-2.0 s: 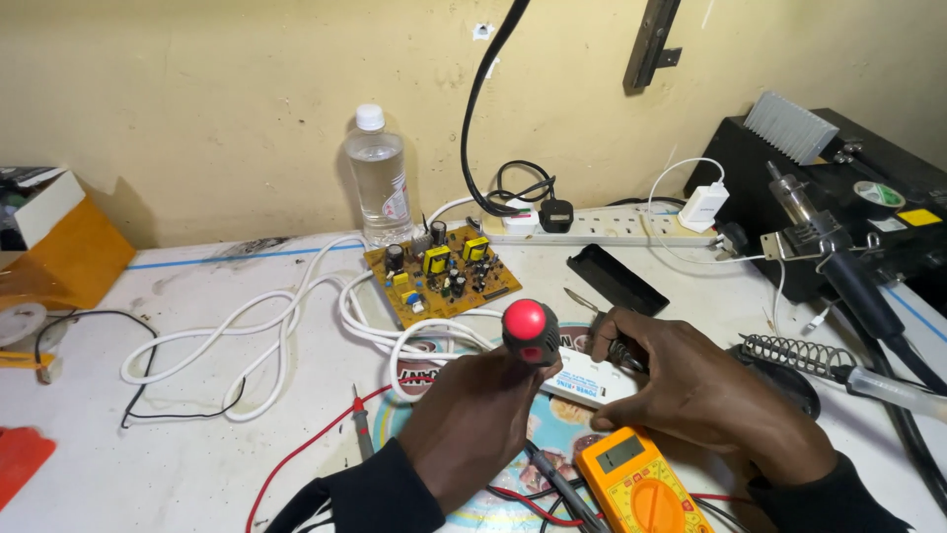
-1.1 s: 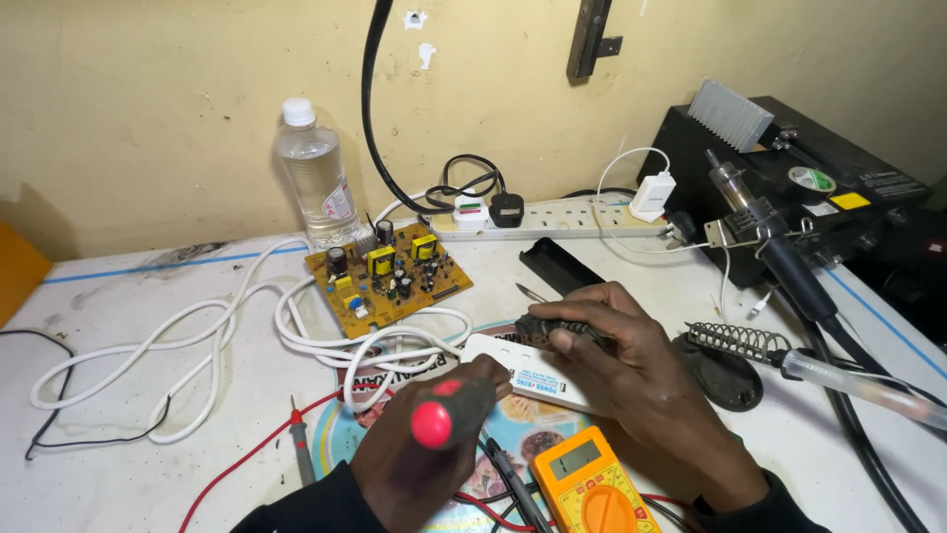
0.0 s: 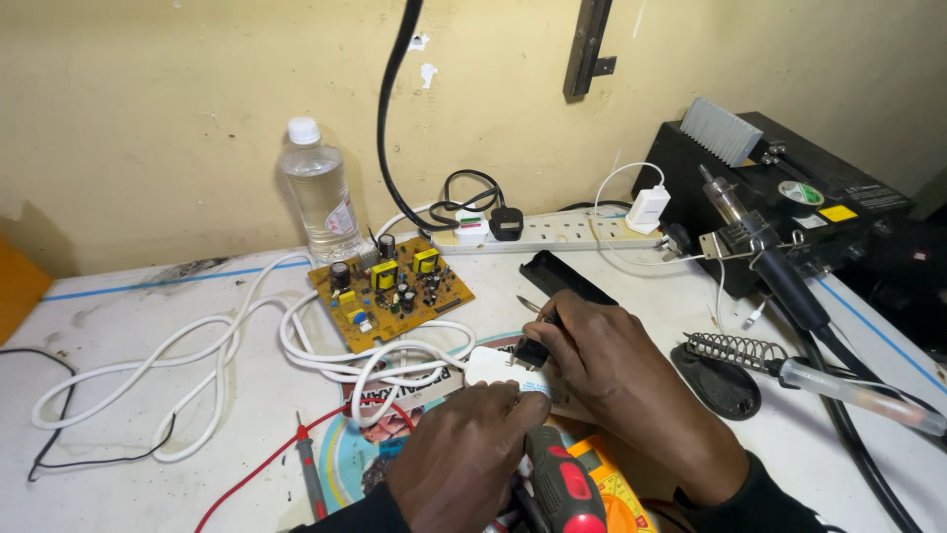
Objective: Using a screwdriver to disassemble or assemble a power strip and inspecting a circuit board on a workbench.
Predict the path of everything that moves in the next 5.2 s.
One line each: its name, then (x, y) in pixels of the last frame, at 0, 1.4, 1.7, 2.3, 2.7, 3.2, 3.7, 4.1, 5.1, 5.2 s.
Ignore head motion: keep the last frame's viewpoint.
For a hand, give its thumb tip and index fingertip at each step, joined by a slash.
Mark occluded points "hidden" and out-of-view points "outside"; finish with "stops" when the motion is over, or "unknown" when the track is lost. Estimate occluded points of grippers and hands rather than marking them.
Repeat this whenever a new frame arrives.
red and black screwdriver: (555, 474) (532, 462) (531, 468) (424, 348) (408, 332) (411, 338) (409, 341) (405, 346) (392, 250) (458, 305)
white power strip with blue label: (545, 385) (572, 388) (569, 389) (563, 389) (549, 393) (549, 389) (588, 397) (588, 397) (559, 396) (564, 396)
black plug with cord: (534, 346) (538, 352) (541, 346) (540, 352) (536, 357) (541, 346) (522, 367) stops
left hand: (506, 442)/(533, 425) (519, 446)/(529, 422) (516, 449)/(527, 423) (493, 382)/(500, 398) (479, 363)/(489, 393) (481, 363)/(488, 391) (481, 362)/(490, 392) (485, 364)/(492, 388) (399, 302)/(453, 287) (405, 306)/(462, 258)
right hand: (541, 334)/(546, 338) (510, 362)/(556, 372) (511, 361)/(564, 367) (512, 366)/(556, 372) (518, 339)/(552, 370) (515, 349)/(564, 369) (708, 259)/(625, 295) (694, 273)/(627, 306) (512, 429)/(486, 363) (513, 429)/(491, 362)

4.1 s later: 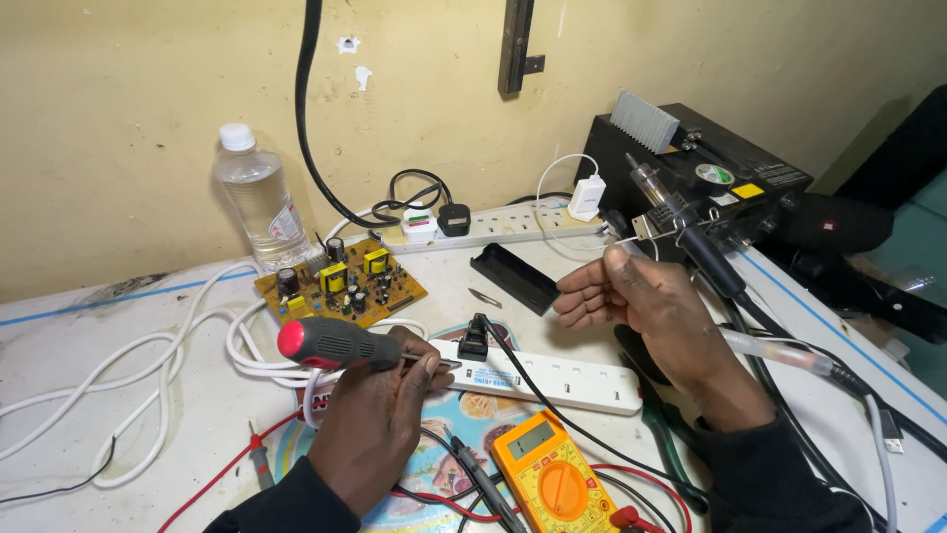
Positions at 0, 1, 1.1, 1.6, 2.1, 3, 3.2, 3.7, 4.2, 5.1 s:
red and black screwdriver: (349, 346) (328, 253) (399, 302) (440, 261) (441, 265) (427, 473) stops
white power strip with blue label: (533, 378) (502, 380) (506, 380) (512, 379) (510, 382) (499, 384) (499, 385) (504, 383) (494, 383) (476, 384)
black plug with cord: (475, 339) (475, 339) (475, 339) (475, 339) (475, 339) (475, 339) (475, 339) (453, 359) stops
left hand: (429, 357)/(439, 380) (338, 302)/(392, 285) (346, 307)/(400, 257) (407, 265)/(418, 223) (403, 265)/(416, 227) (369, 447)/(431, 392) (379, 453)/(430, 396) (381, 452)/(439, 392) (387, 454)/(434, 392) (395, 448)/(417, 395)
right hand: (611, 255)/(560, 291) (459, 416)/(432, 356) (460, 416)/(437, 355) (470, 415)/(451, 359) (473, 415)/(451, 350) (475, 418)/(455, 364) (473, 418)/(453, 367) (433, 382)/(435, 360) (447, 377)/(436, 360) (401, 249)/(388, 208)

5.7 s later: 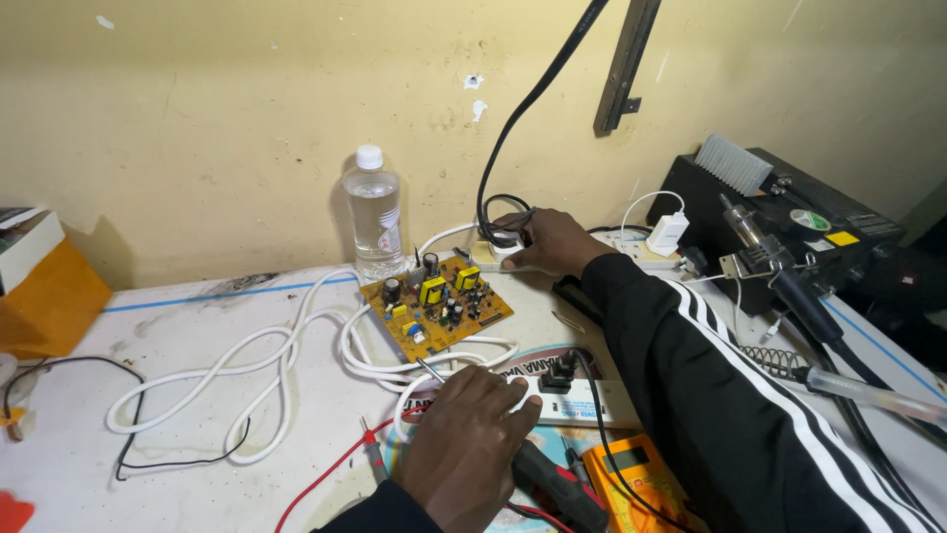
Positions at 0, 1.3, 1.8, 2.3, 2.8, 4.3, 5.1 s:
red and black screwdriver: (550, 483) (552, 482) (553, 480) (554, 480) (561, 482) (560, 347) (578, 325)
white power strip with blue label: (595, 403) (606, 402) (602, 403) (602, 399) (612, 404) (655, 401) (659, 411)
black plug with cord: (558, 375) (558, 375) (558, 375) (558, 375) (558, 375) (617, 353) (631, 344)
left hand: (507, 450)/(538, 405) (507, 449)/(541, 406) (508, 445)/(538, 408) (511, 441)/(541, 406) (501, 452)/(548, 406) (608, 351)/(627, 344) (637, 376)/(599, 423)
right hand: (503, 267)/(495, 225) (520, 266)/(501, 241) (527, 261)/(499, 248) (564, 281)/(520, 273) (643, 362)/(619, 335) (618, 353)/(616, 358) (636, 335)/(626, 381)

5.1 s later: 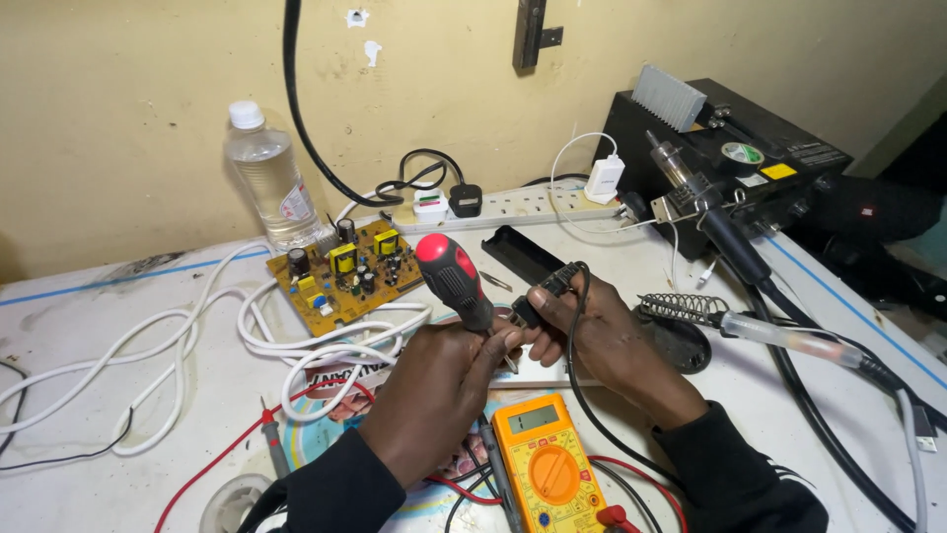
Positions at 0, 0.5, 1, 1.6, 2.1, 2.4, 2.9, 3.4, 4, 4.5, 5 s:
red and black screwdriver: (456, 286) (512, 261) (584, 242) (595, 467) (593, 449) (580, 392) (549, 245) (568, 264) (556, 297) (553, 277) (547, 277)
white power strip with blue label: (530, 367) (530, 367) (530, 367) (513, 360) (505, 361) (501, 354) (531, 366) stops
black plug with cord: (539, 301) (549, 290) (548, 293) (544, 307) (530, 321) (539, 318) (550, 304) hidden hidden hidden hidden
left hand: (516, 336)/(481, 388) (528, 331)/(499, 374) (539, 324)/(531, 347) (509, 416)/(528, 410) (515, 408)/(533, 394) (510, 395)/(532, 382) (526, 322)/(531, 317) (534, 329)/(548, 329) (524, 350)/(550, 338) (531, 342)/(534, 347) (533, 344)/(544, 338)
right hand: (527, 292)/(526, 340) (530, 295)/(541, 330) (552, 312)/(524, 313) (532, 311)/(549, 316) (521, 333)/(522, 337) (539, 346)/(535, 328) (520, 326)/(529, 330) (547, 336)/(547, 342) (551, 334)/(533, 336) (542, 341)/(556, 345) (552, 336)/(551, 339)

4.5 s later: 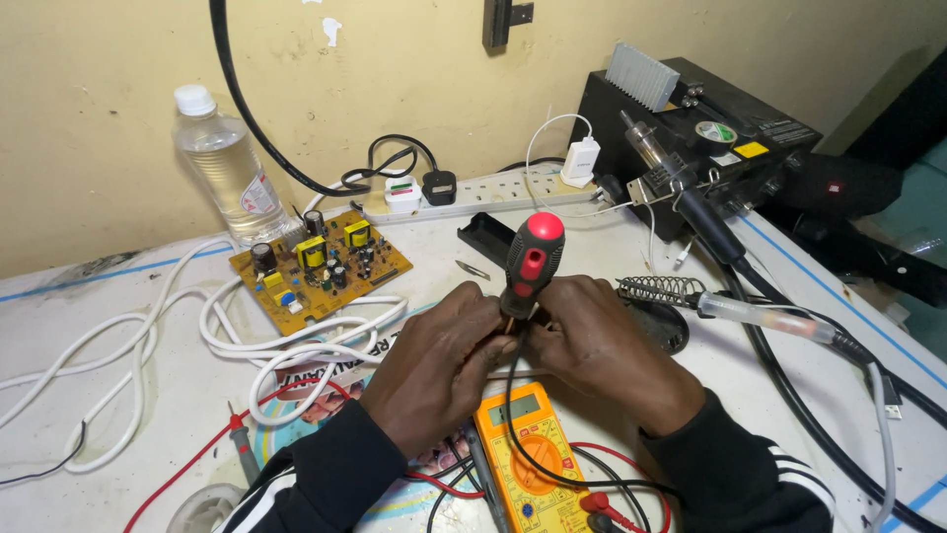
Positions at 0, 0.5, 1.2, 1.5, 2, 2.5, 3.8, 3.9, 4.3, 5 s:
red and black screwdriver: (530, 268) (523, 269) (538, 282) (529, 273) (537, 301) (511, 278) (545, 351) (534, 336) (534, 340) (512, 324)
left hand: (509, 337)/(512, 341) (511, 340)/(522, 332) (501, 342)/(509, 333) (498, 346)/(510, 323) (490, 335)/(515, 313) (479, 332)/(498, 263) (494, 373)/(546, 310) (492, 365)/(536, 313) (501, 361)/(537, 298) (484, 346)/(523, 332)
right hand: (521, 334)/(535, 337) (532, 328)/(531, 331) (520, 337)/(539, 331) (523, 337)/(540, 339) (538, 313)/(544, 320) (520, 324)/(530, 320) (521, 345)/(530, 328) (515, 338)/(516, 305) (513, 350)/(517, 329) (507, 339)/(523, 325)

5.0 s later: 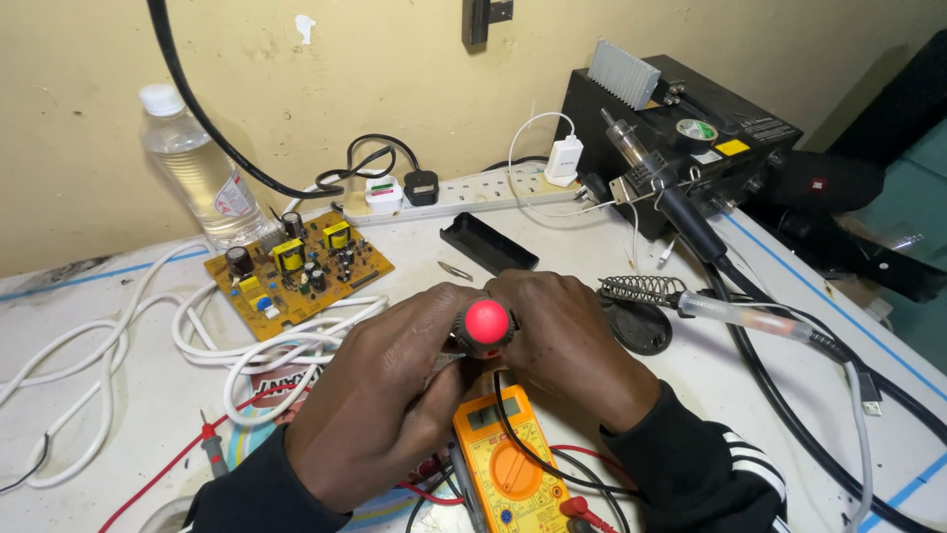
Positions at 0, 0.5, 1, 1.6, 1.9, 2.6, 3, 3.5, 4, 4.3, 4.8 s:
red and black screwdriver: (482, 329) (472, 333) (482, 417) (440, 430) (411, 391) (439, 386) (446, 397) (442, 399) (443, 371) (460, 373) (411, 293)
white power strip with blue label: hidden hidden hidden (467, 345) (466, 347) (441, 346) (451, 339) (450, 341) (446, 338) (455, 343) (456, 353)
black plug with cord: hidden hidden (474, 322) (460, 318) (446, 312) (446, 312) (446, 312) (442, 311) (451, 292) (482, 291) (479, 296)
left hand: (454, 353)/(495, 337) (451, 355)/(486, 332) (468, 395)/(492, 371) (472, 392)/(468, 374) (447, 375)/(450, 354) (419, 391)/(435, 345) (433, 388)/(435, 362) (430, 365)/(436, 351) (414, 378)/(437, 354) (415, 373)/(438, 364) (429, 342)/(415, 366)
right hand: (488, 341)/(504, 327) (511, 328)/(523, 327) (485, 333)/(490, 330) (479, 331)/(474, 325) (502, 297)/(485, 276) (555, 263)/(496, 288) (479, 317)/(463, 306) (460, 342)/(444, 314) (442, 295)/(432, 297) (470, 283)/(467, 291) (464, 293)/(463, 297)

